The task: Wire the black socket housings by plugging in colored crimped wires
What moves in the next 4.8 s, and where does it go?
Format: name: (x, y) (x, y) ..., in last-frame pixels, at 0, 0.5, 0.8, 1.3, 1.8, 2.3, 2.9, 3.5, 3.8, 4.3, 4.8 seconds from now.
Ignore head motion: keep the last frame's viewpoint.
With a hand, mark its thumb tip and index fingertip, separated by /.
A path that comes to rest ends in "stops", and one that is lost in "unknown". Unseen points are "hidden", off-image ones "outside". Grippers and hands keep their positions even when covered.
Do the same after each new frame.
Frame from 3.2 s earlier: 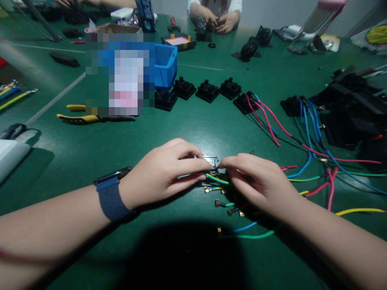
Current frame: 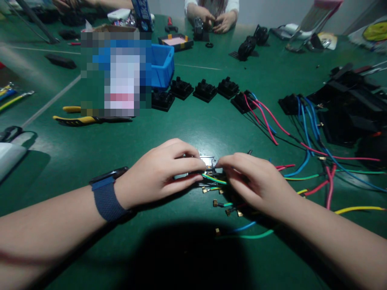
left hand: (198, 179)/(209, 170) (199, 178)/(209, 169) (198, 178)/(209, 170) (197, 177)/(209, 168) (197, 178)/(208, 169) (198, 178)/(202, 167) (199, 176)/(203, 158) (201, 177)/(206, 161) stops
right hand: (229, 174)/(215, 171) (230, 175)/(215, 170) (230, 175)/(215, 171) (230, 175)/(215, 170) (229, 174)/(214, 169) (229, 172)/(220, 168) (219, 188)/(218, 170) (220, 183)/(216, 169) (220, 181)/(217, 169) (220, 180)/(214, 168) (224, 185)/(214, 169)

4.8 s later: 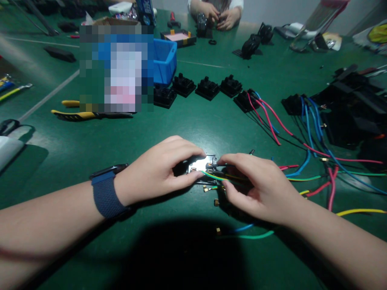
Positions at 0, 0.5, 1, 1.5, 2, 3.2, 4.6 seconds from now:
black socket housing with metal plate and attached wires: (201, 168) (202, 167) (201, 168) (198, 163) (196, 155) (198, 157) (201, 157)
blue crimped wire: (218, 164) (218, 164) (218, 165) (217, 158) (219, 152) (221, 152) (223, 154)
left hand: (203, 174)/(208, 159) (202, 175)/(207, 158) (201, 175)/(206, 158) (200, 168)/(204, 153) (198, 159)/(201, 145) stops
right hand: (227, 184)/(217, 168) (227, 181)/(216, 167) (227, 181)/(217, 169) (224, 182)/(221, 164) (229, 168)/(226, 156) (229, 168)/(228, 162) (229, 169)/(227, 163)

